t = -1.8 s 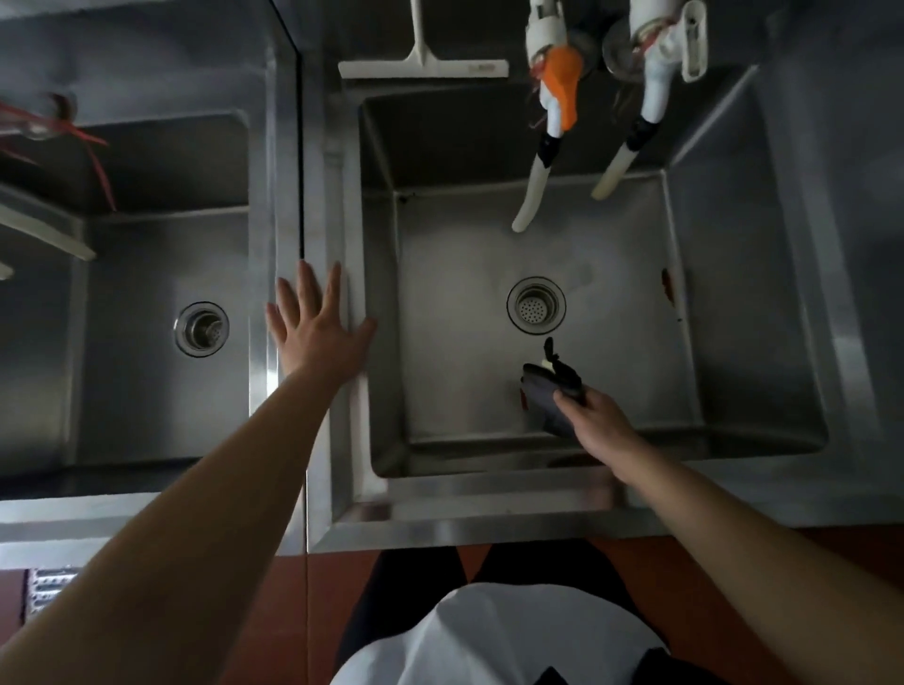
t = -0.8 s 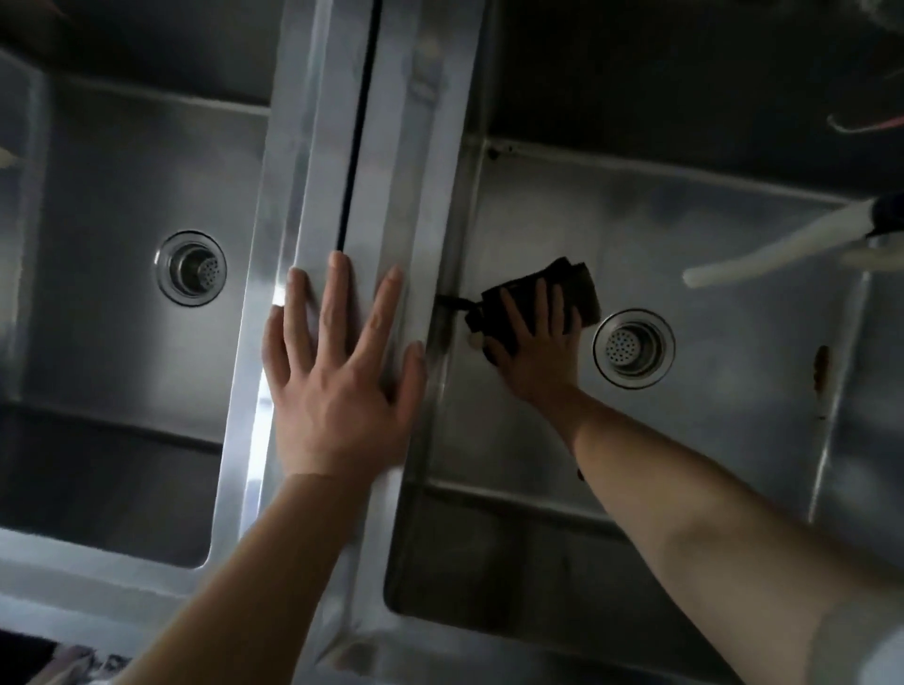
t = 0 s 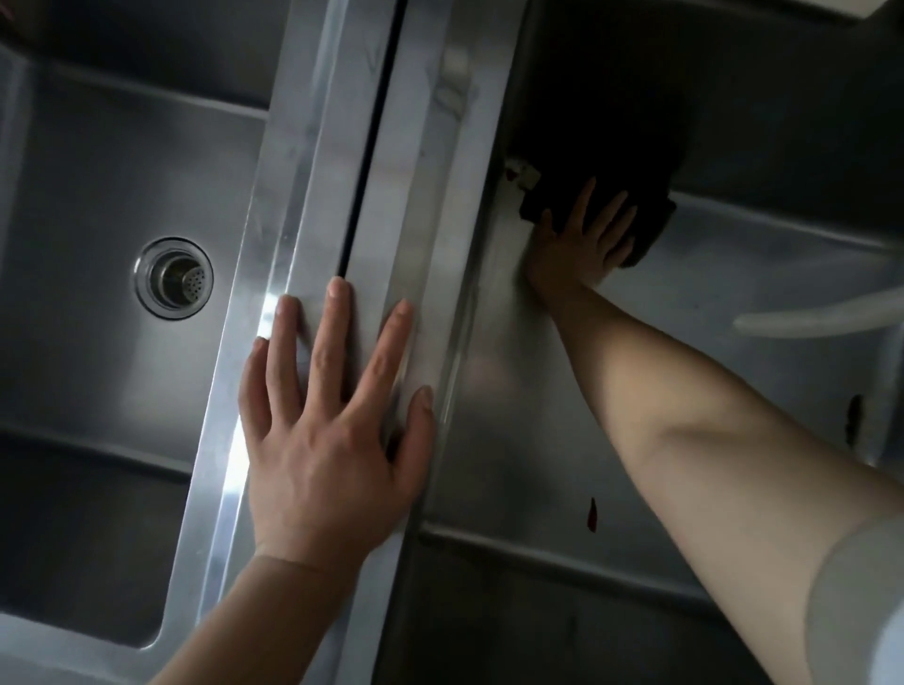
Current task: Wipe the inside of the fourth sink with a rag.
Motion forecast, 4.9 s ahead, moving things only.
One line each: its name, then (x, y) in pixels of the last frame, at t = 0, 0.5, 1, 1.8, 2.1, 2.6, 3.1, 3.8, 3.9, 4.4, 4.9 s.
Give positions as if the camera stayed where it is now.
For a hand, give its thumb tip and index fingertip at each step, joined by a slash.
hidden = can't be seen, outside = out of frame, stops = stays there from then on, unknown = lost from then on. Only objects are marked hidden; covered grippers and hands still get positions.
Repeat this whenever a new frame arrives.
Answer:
dark gray rag: (596, 205) (547, 197) (558, 278) (477, 456) (495, 486) (587, 503) (553, 434) (572, 287) (656, 275) (762, 303) (872, 310)
left hand: (419, 395)/(393, 306) (420, 397)/(392, 309) (420, 400)/(392, 309) (420, 395)/(395, 307) (426, 397)/(404, 308) (423, 396)/(400, 305) (529, 486)/(557, 431) (598, 286)/(574, 248) (679, 287)/(669, 242) (781, 312)/(791, 264) (896, 330)/(893, 280)
right hand: (550, 216)/(597, 187) (505, 219)/(524, 170) (515, 317)/(523, 265) (489, 526)/(444, 495) (528, 559)/(482, 536) (651, 582)/(611, 561) (550, 491)/(527, 437) (706, 485)/(748, 434) (698, 489)/(749, 433) outside outside

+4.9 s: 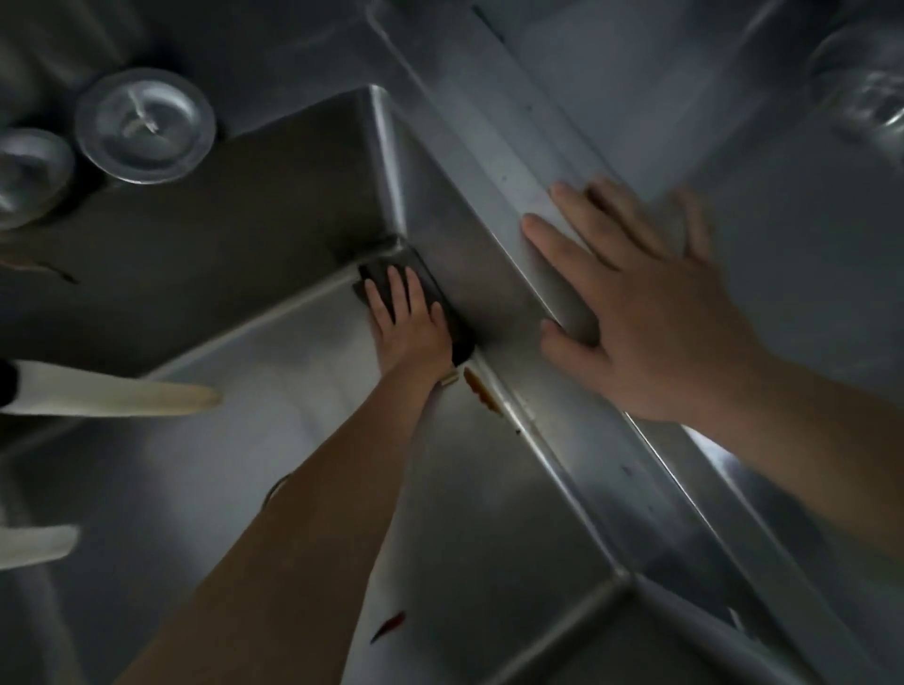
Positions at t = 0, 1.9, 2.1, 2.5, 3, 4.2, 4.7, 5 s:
dark gray rag: (412, 304) hidden (421, 611) (191, 640) (416, 588) outside (259, 681) (249, 649)
right hand: (546, 323)/(540, 222) outside outside outside outside outside stops

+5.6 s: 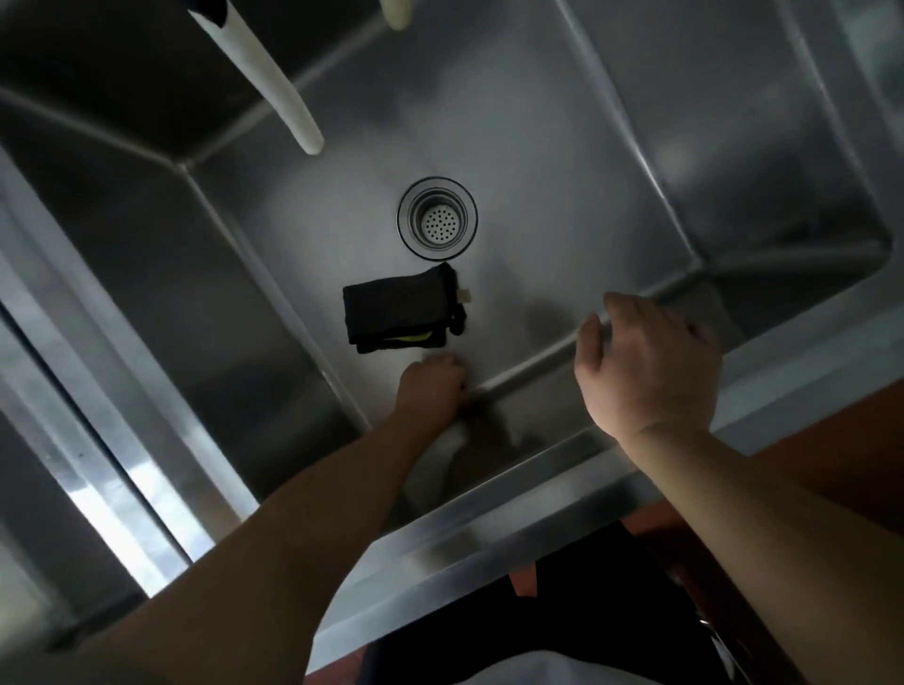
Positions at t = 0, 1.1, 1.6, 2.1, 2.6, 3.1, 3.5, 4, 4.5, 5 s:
dark gray rag: (404, 308) (405, 307) (573, 272) (578, 234) (499, 211) outside (673, 161) outside outside outside
left hand: (460, 386)/(460, 382) (448, 345)/(431, 295) (598, 333)/(617, 282) (618, 289)/(617, 217) (519, 207)/(494, 170) outside (681, 122)/(679, 116) outside outside (765, 291)/(677, 271)
right hand: (598, 314)/(611, 322) (601, 315)/(613, 321) (602, 320)/(606, 291) (835, 281)/(829, 215) (818, 59)/outside (734, 40)/outside (728, 38)/outside outside outside (862, 109)/(826, 33)

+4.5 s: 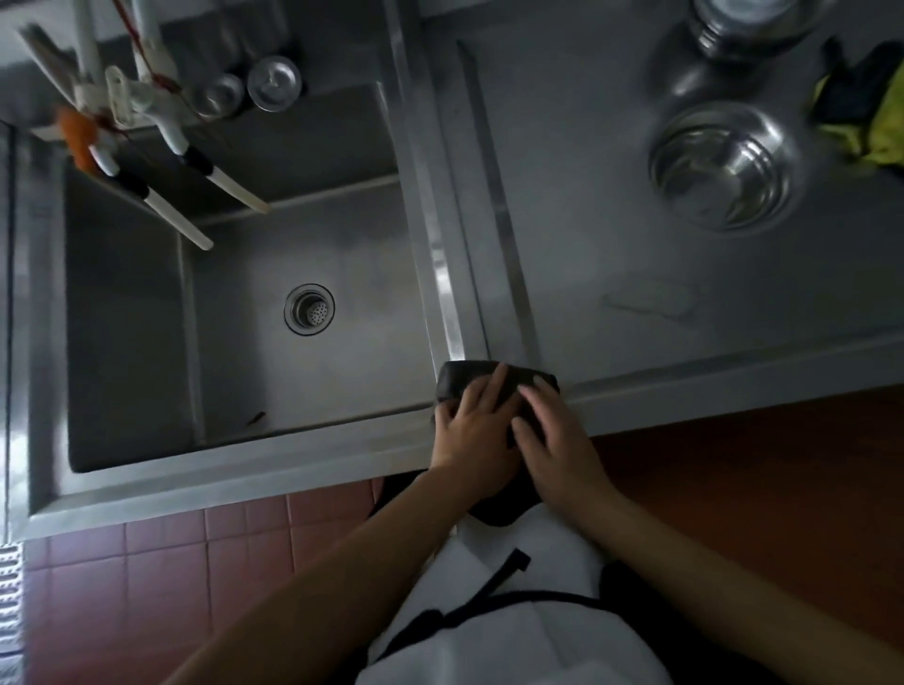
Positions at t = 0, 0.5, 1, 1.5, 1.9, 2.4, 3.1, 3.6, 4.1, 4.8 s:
dark gray rag: (494, 393) (442, 267) (388, 91) (418, 329) (324, 527) outside outside (167, 532) outside (76, 657)
left hand: (521, 440)/(525, 384) (369, 396)/(346, 372) (374, 405)/(355, 390) (372, 399)/(357, 377) (182, 554)/(129, 522) (89, 583)/(18, 565) (48, 547)/(3, 515) (171, 541)/(156, 486) (138, 595)/(157, 527) (246, 441)/(246, 419)
right hand: (518, 418)/(522, 384) (432, 323)/(430, 285) (407, 131)/(395, 97) (455, 342)/(444, 323) (383, 505)/(364, 480) (132, 539)/(118, 505) (115, 520)/(54, 513) (266, 494)/(271, 459) (103, 557)/(131, 532) (332, 434)/(310, 442)

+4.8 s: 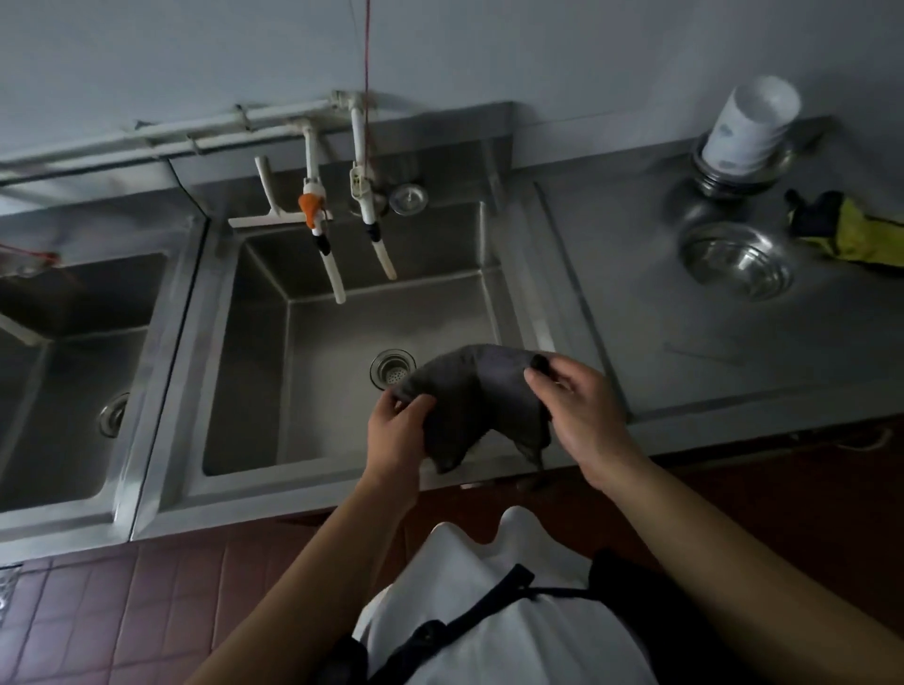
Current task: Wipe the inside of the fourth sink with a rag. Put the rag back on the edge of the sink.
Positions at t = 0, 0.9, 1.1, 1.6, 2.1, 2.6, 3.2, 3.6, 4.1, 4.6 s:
dark gray rag: (475, 397) (537, 435) (534, 437) (522, 440) stops
left hand: (431, 397)/(429, 383) (525, 539)/(509, 462) (509, 534)/(503, 461) (69, 563)/(33, 535) outside outside outside outside outside outside
right hand: (525, 369)/(519, 365) (541, 488)/(543, 430) (533, 486)/(539, 430) (57, 535)/(70, 474) outside outside outside outside outside outside

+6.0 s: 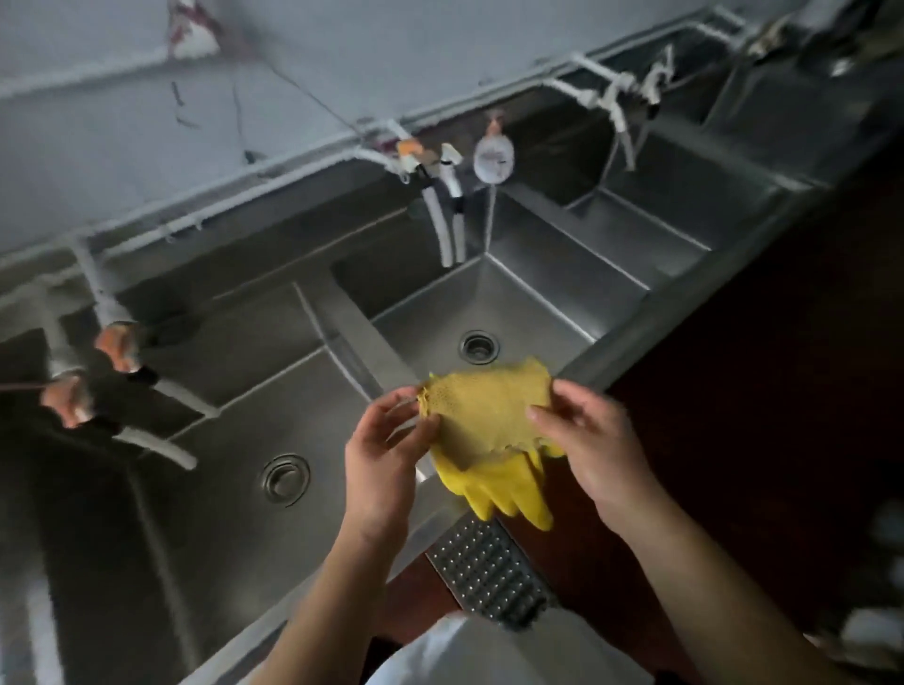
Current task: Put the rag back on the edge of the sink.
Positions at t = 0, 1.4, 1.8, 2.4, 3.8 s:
yellow rubber gloves with yellow cloth: (490, 435) outside outside outside (842, 175)
left hand: (433, 423)/(418, 395) outside outside outside (876, 135)/(851, 131)
right hand: (522, 412)/(520, 387) outside outside outside (898, 121)/(873, 121)

